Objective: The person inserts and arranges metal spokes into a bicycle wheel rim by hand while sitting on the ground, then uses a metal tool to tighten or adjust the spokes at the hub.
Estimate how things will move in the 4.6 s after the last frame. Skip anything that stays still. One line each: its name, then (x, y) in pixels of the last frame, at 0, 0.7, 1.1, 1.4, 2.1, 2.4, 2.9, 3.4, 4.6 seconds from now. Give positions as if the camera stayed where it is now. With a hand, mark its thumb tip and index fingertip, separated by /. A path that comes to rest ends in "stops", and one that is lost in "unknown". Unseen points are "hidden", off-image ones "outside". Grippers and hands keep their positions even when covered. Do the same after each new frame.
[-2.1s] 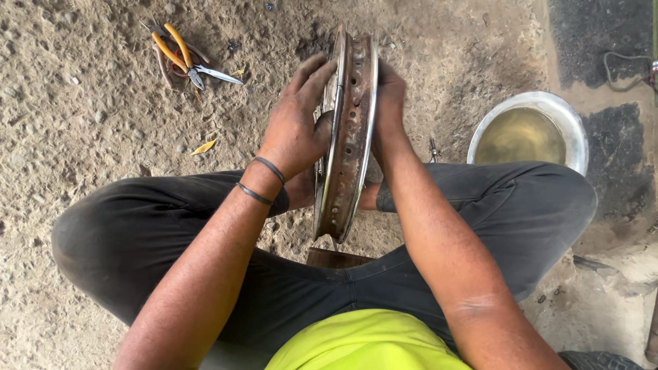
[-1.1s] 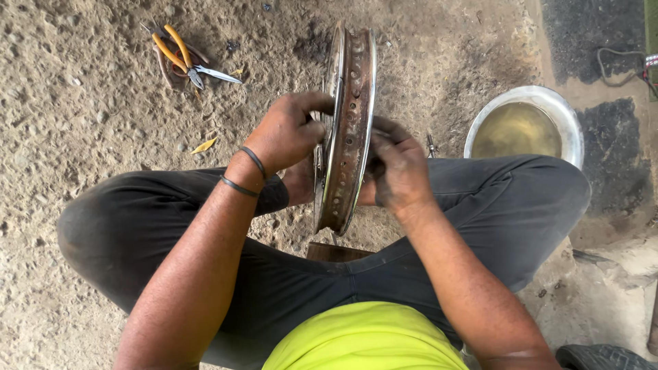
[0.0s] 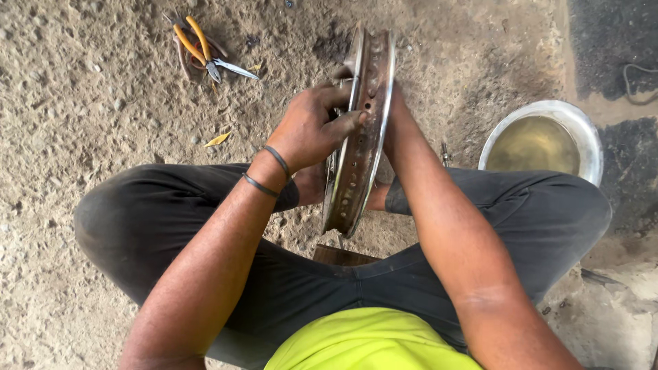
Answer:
left hand: (364, 118)/(361, 104) (371, 118)/(360, 127) (366, 117)/(363, 118) (365, 123)/(358, 106) (368, 136)/(354, 76) (370, 129)/(348, 83) (362, 130)/(352, 127) (364, 130)/(354, 133) (358, 133)/(362, 125)
right hand: (368, 58)/(346, 73) (369, 136)/(349, 142) (369, 144)/(354, 137) (379, 144)/(377, 131) (364, 65)/(349, 67) (386, 100)/(368, 98) (352, 155)/(337, 153) (422, 91)/(422, 84) (386, 135)/(376, 130)

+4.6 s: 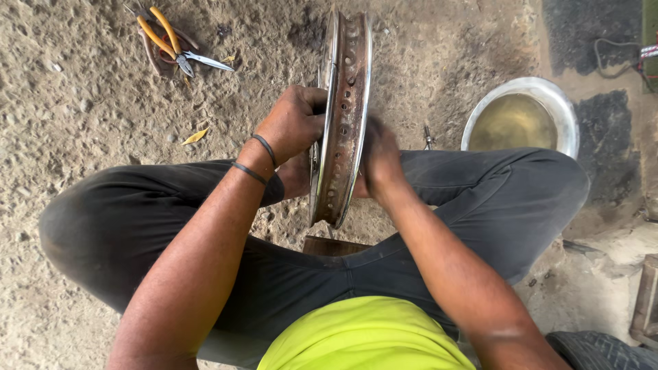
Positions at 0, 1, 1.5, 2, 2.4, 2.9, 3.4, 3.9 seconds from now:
left hand: (340, 119)/(343, 110) (315, 86)/(315, 48) (332, 121)/(332, 113) (324, 85)/(324, 75) (325, 88)/(332, 64) (343, 105)/(345, 105) (337, 86)/(334, 78) (337, 107)/(335, 104)
right hand: (369, 119)/(358, 116) (351, 52)/(334, 57) (366, 116)/(351, 112) (381, 43)/(374, 36) (341, 53)/(323, 62) (362, 120)/(343, 120) (364, 44)/(358, 35) (422, 58)/(428, 57)

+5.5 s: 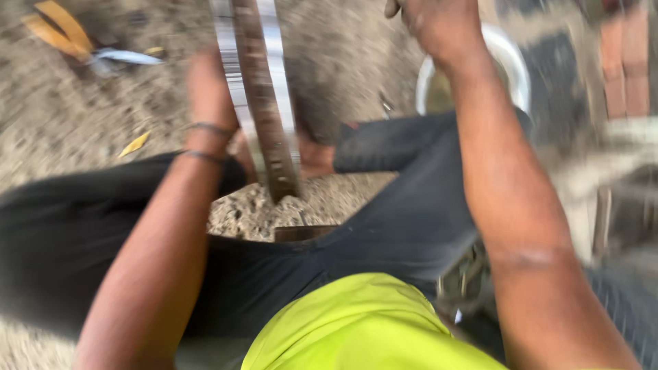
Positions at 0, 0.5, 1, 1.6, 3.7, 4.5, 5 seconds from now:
rusty chrome wheel rim: (257, 87) (238, 92) (238, 94) (267, 79) hidden hidden hidden
wheel hub with loose spokes: hidden (261, 87) (264, 90) hidden outside (318, 81) (337, 71)
left hand: (234, 56)/(237, 50) (211, 48)/(217, 72) (205, 47)/(216, 65) (246, 38)/(247, 45) outside outside outside
right hand: outside/(382, 4) (438, 72)/(441, 74) unknown

